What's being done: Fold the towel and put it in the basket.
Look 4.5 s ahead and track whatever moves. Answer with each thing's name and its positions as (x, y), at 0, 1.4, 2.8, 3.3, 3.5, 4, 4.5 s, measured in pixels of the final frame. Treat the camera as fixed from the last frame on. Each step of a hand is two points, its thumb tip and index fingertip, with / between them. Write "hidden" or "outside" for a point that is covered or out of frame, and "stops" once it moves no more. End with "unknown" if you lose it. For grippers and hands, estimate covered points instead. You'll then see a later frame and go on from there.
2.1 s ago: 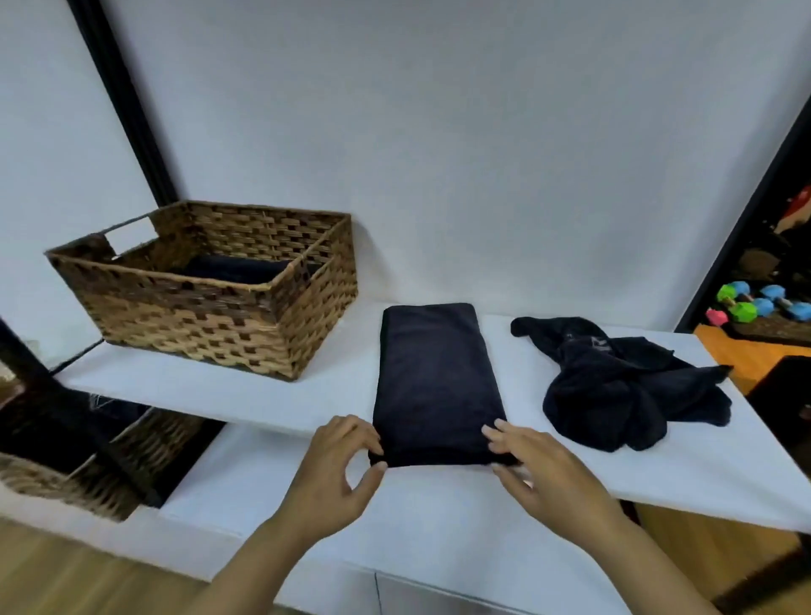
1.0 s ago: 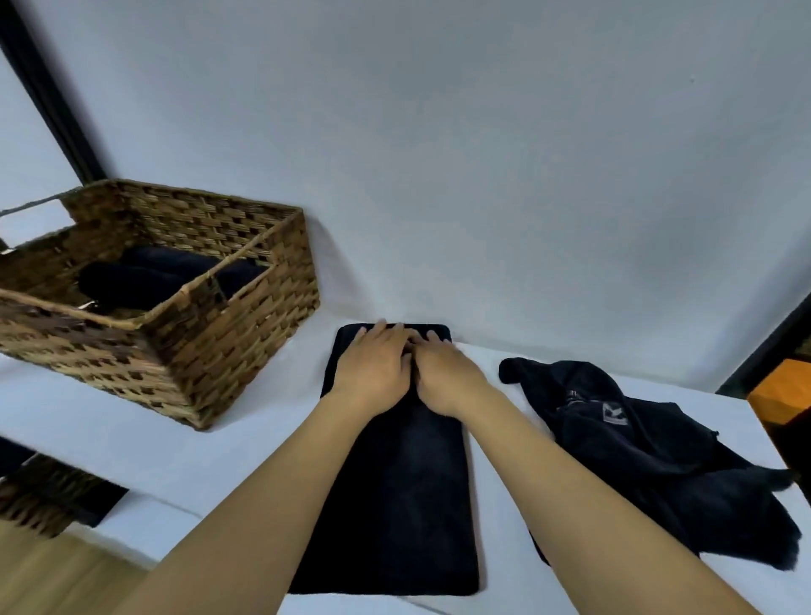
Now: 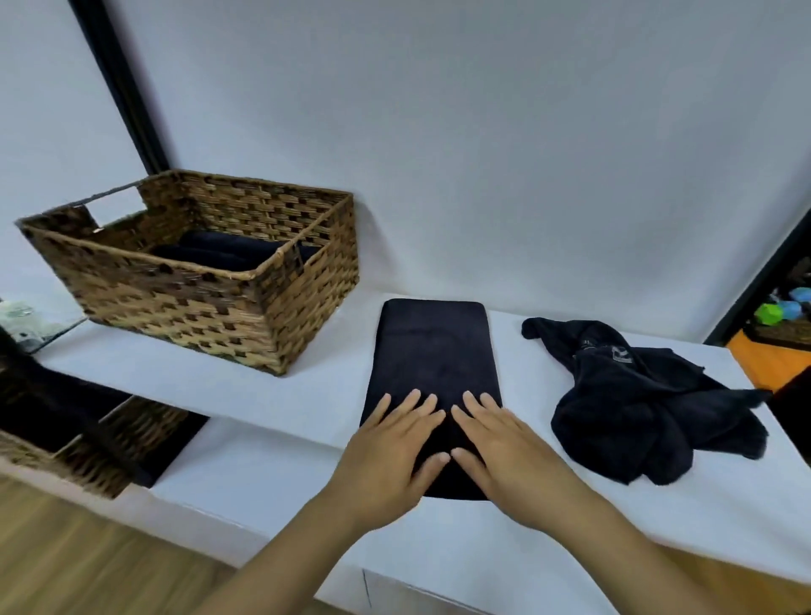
dark navy towel: (432, 391) (427, 379) (431, 366) (437, 356) stops
left hand: (446, 465)/(441, 412) (436, 465)/(450, 455) (430, 415)/(431, 392) (434, 349)/(423, 357) (432, 345)/(424, 357) (429, 367)/(424, 372) (433, 340)/(417, 370)
right hand: (455, 456)/(454, 402) (453, 417)/(450, 399) (463, 423)/(474, 412) (463, 352)/(468, 354) (451, 366)/(456, 372) (449, 357)/(463, 388) (454, 361)/(467, 379)

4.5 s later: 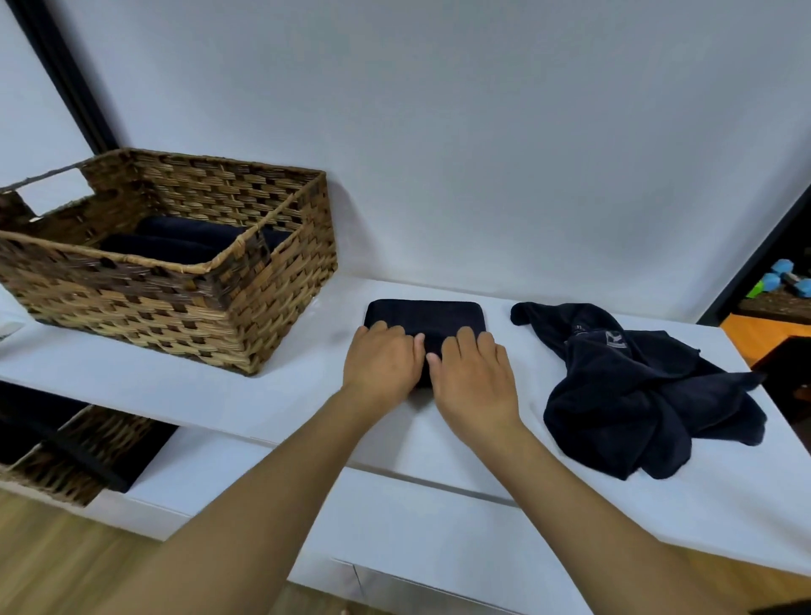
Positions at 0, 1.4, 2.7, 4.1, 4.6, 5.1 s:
dark navy towel: (427, 347) (428, 311) (358, 288) (174, 243) (237, 256) (236, 259)
left hand: (417, 331)/(402, 364) (427, 283)/(413, 308) (381, 296)/(392, 294) (169, 254)/(197, 239) (235, 274)/(256, 251) (235, 274)/(267, 229)
right hand: (441, 354)/(455, 371) (439, 312)/(457, 323) (349, 308)/(378, 251) (213, 247)/(247, 244) (269, 272)/(299, 259) (271, 280)/(284, 223)

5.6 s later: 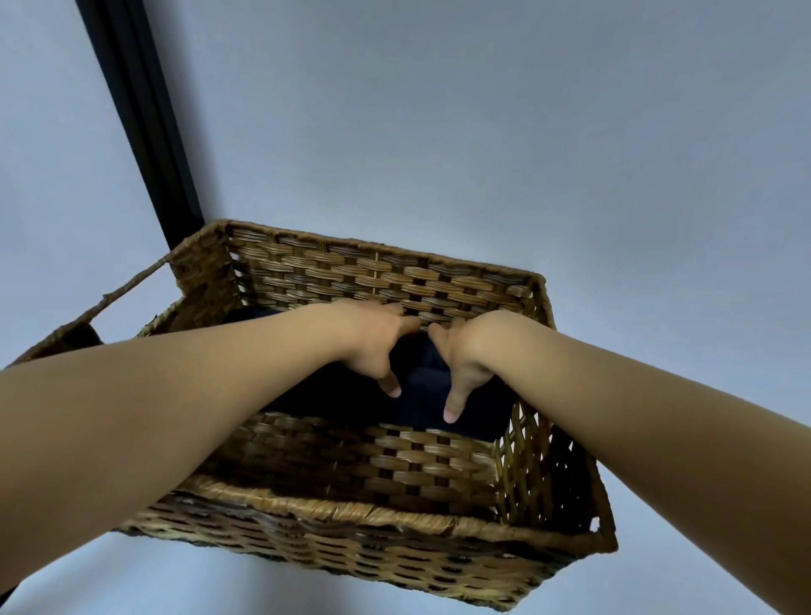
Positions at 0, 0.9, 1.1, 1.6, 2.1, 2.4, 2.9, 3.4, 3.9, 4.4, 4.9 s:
dark navy towel: (399, 396) (352, 407) stops
left hand: (397, 394)/(421, 323) (745, 330)/(781, 207) outside outside outside/(800, 487) (746, 600)/(708, 606) (646, 557)/(633, 590) (681, 501)/(601, 462) (634, 492)/(623, 472) (655, 495)/(650, 499) (625, 576)/(595, 568)
right hand: (451, 416)/(430, 325) (748, 376)/(757, 301) outside outside outside (793, 545)/(766, 491) (785, 586)/(758, 545) outside/(800, 523) outside outside (761, 567)/(752, 533)

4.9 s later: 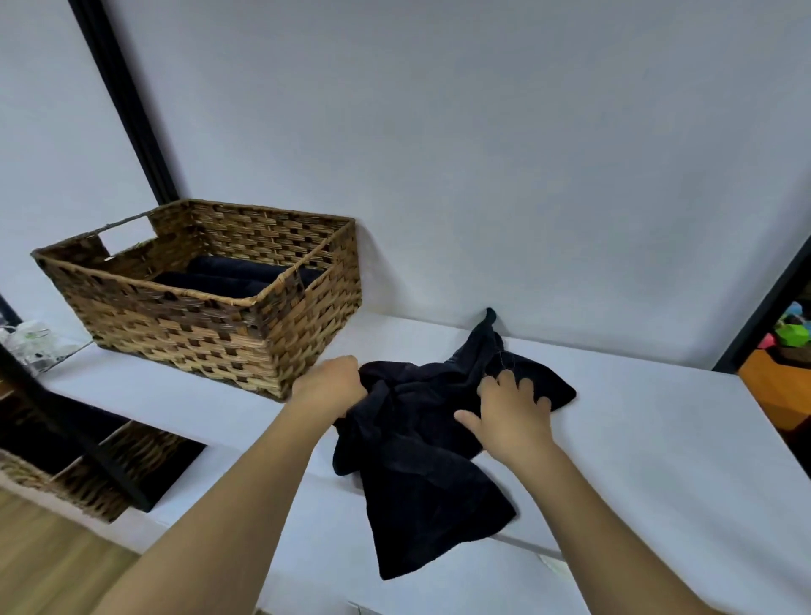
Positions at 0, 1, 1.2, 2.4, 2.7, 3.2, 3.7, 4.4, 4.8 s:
dark navy towel with white logo: (433, 444) (430, 425) (417, 422) outside outside outside outside outside outside
left hand: (353, 391)/(347, 393) (353, 364)/(364, 373) (304, 392)/(316, 381) unknown
right hand: (463, 406)/(482, 394) (503, 379)/(494, 387) (512, 336)/(495, 328) outside outside outside outside outside (401, 481)/(379, 485)

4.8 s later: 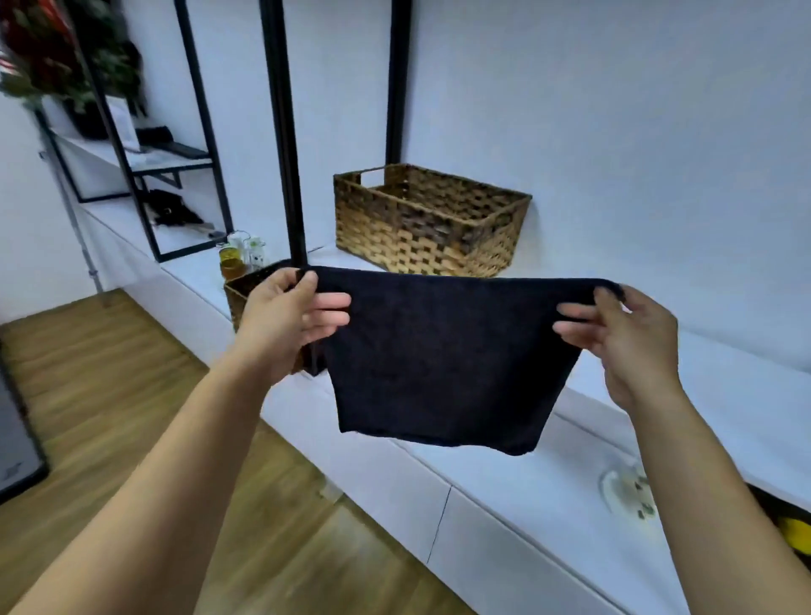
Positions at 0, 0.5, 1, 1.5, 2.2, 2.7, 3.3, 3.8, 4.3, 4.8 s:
dark navy towel with white logo: (450, 359) (603, 336) (589, 377) (586, 350) (585, 346) (584, 330) (587, 339) (549, 321) (395, 291) (269, 359)
left hand: (322, 265)/(327, 271) (553, 218)/(553, 219) (538, 272)/(540, 273) (688, 418)/(683, 402) (663, 376)/(677, 378) (670, 337)/(679, 339) (621, 295)/(630, 305) (542, 259)/(550, 263) (293, 187)/(302, 184) (93, 220)/(99, 219)
right hand: (613, 286)/(599, 287) (735, 276)/(724, 275) (685, 313)/(684, 313) (681, 337)/(672, 342) (694, 452)/(689, 429) (692, 360)/(679, 345) (632, 303)/(633, 302) (571, 305)/(589, 306) (481, 296)/(495, 306) (396, 282)/(419, 287)

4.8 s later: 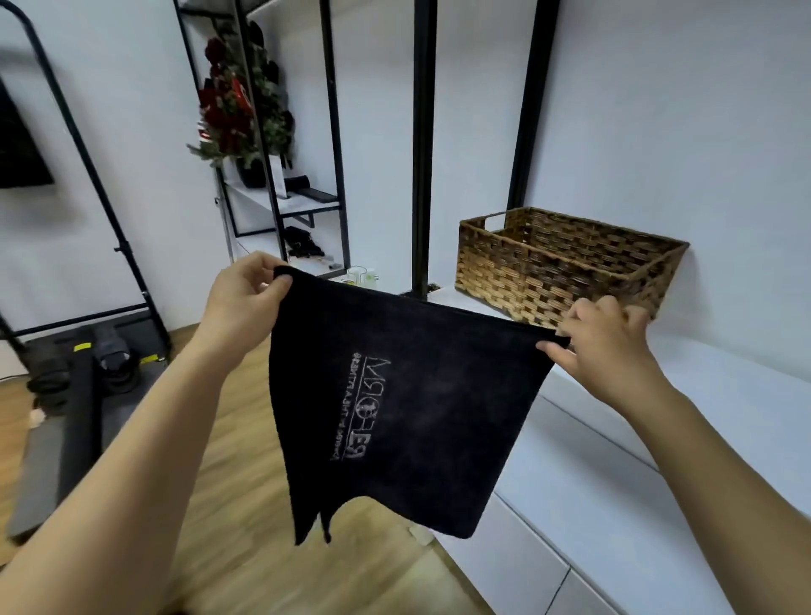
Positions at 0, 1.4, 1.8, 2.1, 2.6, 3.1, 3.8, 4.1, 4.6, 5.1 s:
dark navy towel with white logo: (399, 406) (810, 430) outside outside (728, 418) (586, 364) (803, 308) outside (756, 425) (740, 440)
left hand: (283, 275)/(291, 276) (709, 259)/(710, 278) outside outside (737, 303)/(755, 300) (601, 261)/(616, 256) (799, 145)/(802, 139) outside (695, 465)/(722, 463) (750, 428)/(755, 414)
right hand: (539, 342)/(565, 350) outside outside outside (754, 330)/(768, 318) (691, 326)/(711, 335) outside outside outside (772, 437)/(755, 414)

